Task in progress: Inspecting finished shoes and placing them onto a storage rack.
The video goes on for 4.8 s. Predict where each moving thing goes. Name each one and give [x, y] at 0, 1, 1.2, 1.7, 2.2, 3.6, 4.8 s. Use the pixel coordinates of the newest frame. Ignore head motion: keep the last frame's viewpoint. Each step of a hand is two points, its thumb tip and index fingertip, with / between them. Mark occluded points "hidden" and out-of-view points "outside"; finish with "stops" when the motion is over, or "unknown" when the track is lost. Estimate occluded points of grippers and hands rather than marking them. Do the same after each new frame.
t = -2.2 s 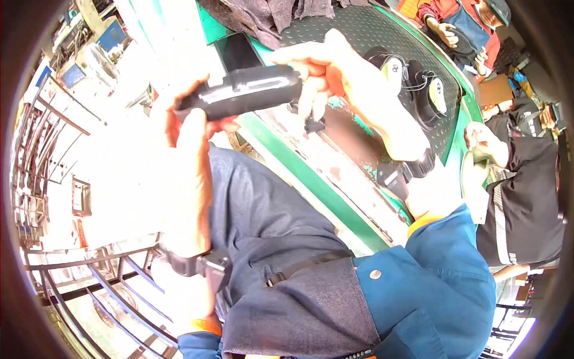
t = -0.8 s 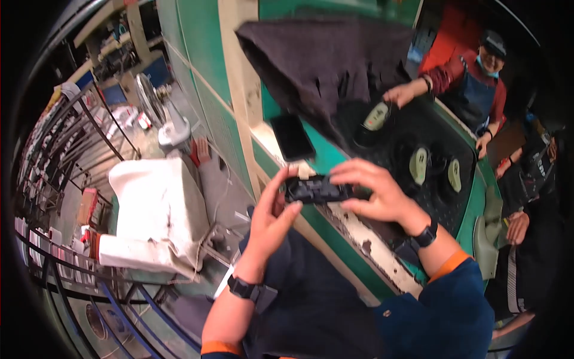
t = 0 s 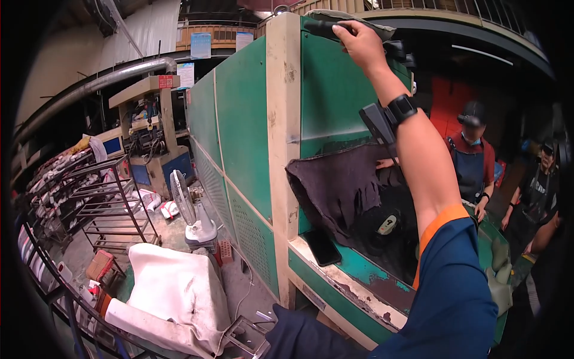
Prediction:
black lace-up leather shoe: [428, 255] [428, 255] [428, 255] [428, 255] [428, 255] [428, 255] [310, 350]
pale green shoe last: [426, 248] [426, 248] [426, 248] [426, 248] [426, 248] [426, 248] [286, 336]
left hand: outside/[243, 358] [251, 358]/[248, 353] [291, 358]/[280, 345] outside outside outside [291, 358]/[287, 344]
right hand: [336, 28]/[340, 26] [316, 27]/[326, 16] [322, 91]/[300, 89] [250, 308]/[251, 307] [259, 321]/[262, 322] [275, 281]/[269, 265] [311, 296]/[293, 303]

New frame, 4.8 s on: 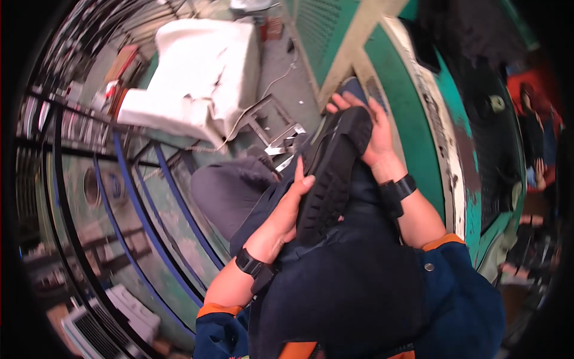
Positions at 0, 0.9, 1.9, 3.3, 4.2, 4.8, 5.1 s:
black lace-up leather shoe: [332, 172] [290, 185] [292, 187] [299, 141] [290, 175] [291, 173] [203, 194]
pale green shoe last: [316, 139] hidden hidden hidden hidden [312, 139] [245, 102]
left hand: [317, 178]/[313, 152] [270, 123]/[278, 127] [276, 141]/[288, 133] [414, 112]/[427, 121] [279, 189]/[300, 183] [256, 192]/[282, 173] [202, 251]/[200, 193]
right hand: [372, 100]/[345, 98] [283, 127]/[276, 134] [276, 139]/[268, 143] [265, 104]/[256, 123] [267, 109]/[259, 129] [291, 119]/[282, 128] [268, 89]/[244, 110]

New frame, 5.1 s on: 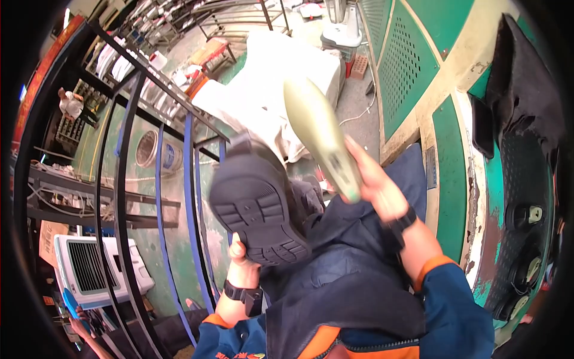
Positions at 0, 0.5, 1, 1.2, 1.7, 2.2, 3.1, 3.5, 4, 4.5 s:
black lace-up leather shoe: [258, 206] [272, 202] [253, 162] [138, 149] hidden hidden [102, 131] stops
black lace-up leather shoe: [526, 267] [526, 267] [526, 267] [526, 267] [526, 267] [526, 267] [369, 215] [361, 233] [349, 230] [343, 221]
pale green shoe last: [321, 135] [262, 101] stops
pale green shoe last: [533, 268] [533, 268] [533, 268] [533, 268] [533, 268] [533, 268] [377, 150] [352, 181] hidden hidden
left hand: [235, 250]/[254, 202] [279, 243]/[276, 211] [299, 226]/[284, 216] [198, 178]/[182, 166] [93, 141]/[95, 137] [180, 104]/[177, 105] [349, 211]/[386, 200] [325, 206]/[339, 202] [332, 211]/[342, 209] [328, 164]/[323, 154]
right hand: [346, 137]/[319, 147] [301, 190]/[276, 174] [299, 173]/[281, 140] [290, 158]/[271, 145] [297, 145]/[285, 144] unknown

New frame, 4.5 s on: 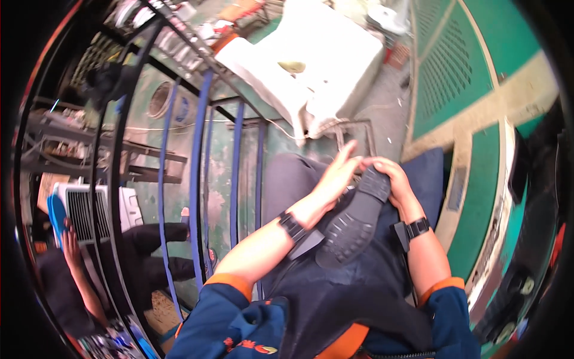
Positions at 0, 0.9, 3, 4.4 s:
black lace-up leather shoe: [355, 217] [362, 219] [269, 187] [90, 64]
pale green shoe last: hidden hidden [333, 94] [297, 56]
left hand: [360, 161]/[354, 146] [371, 164]/[383, 170] [257, 243]/[283, 182] [125, 52]/[114, 39]
right hand: [378, 165]/[366, 163] [381, 178]/[364, 178] [377, 119]/[352, 114] [371, 183]/[360, 180]

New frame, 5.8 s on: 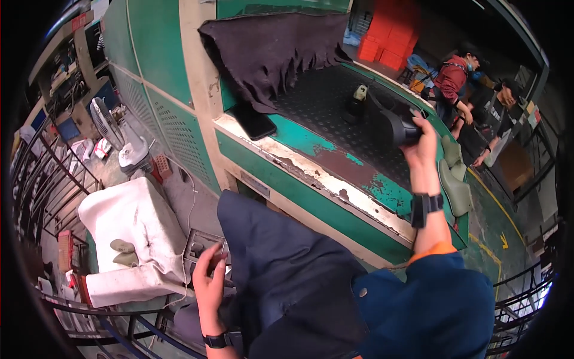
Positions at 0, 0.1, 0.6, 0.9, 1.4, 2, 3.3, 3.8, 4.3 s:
black lace-up leather shoe: [395, 121] [386, 111] [248, 262] [253, 264] [257, 265] [252, 285] [245, 285] [222, 260] [221, 265]
pale green shoe last: hidden [413, 106] [214, 232] [229, 241] [229, 246] hidden hidden hidden hidden
left hand: [222, 263]/[217, 246] [218, 255]/[212, 234] [233, 274]/[216, 265] [237, 282]/[222, 267] [235, 281]/[235, 269] [215, 285]/[206, 282] [206, 263]/[215, 249] [200, 277]/[210, 253] [198, 288]/[214, 265]
right hand: [409, 118]/[403, 109] [421, 115]/[407, 97] [226, 198]/[208, 219] [229, 209]/[216, 229] [241, 204]/[224, 220] [217, 245]/[215, 252] [212, 267]/[213, 268] [204, 211]/[201, 231] [207, 222]/[199, 230]

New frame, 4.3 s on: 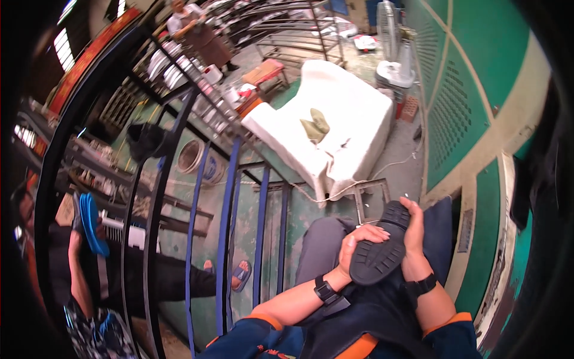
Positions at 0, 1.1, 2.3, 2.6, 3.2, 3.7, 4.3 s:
black lace-up leather shoe: [380, 244] [306, 223] [359, 218] [347, 197] [77, 81] [78, 81] [83, 67]
pale green shoe last: hidden [384, 202] [325, 114] stops
left hand: [350, 238]/[380, 242] [286, 289]/[301, 238] [367, 282]/[364, 255] [367, 275]/[363, 262] [89, 103]/[66, 100] [79, 80]/[68, 69] [69, 83]/[54, 74]
right hand: [413, 205]/[400, 199] [416, 232]/[379, 233] [380, 231]/[369, 208] [376, 219]/[360, 195] [349, 227]/[337, 219] [370, 226]/[361, 224] [374, 229]/[364, 228]

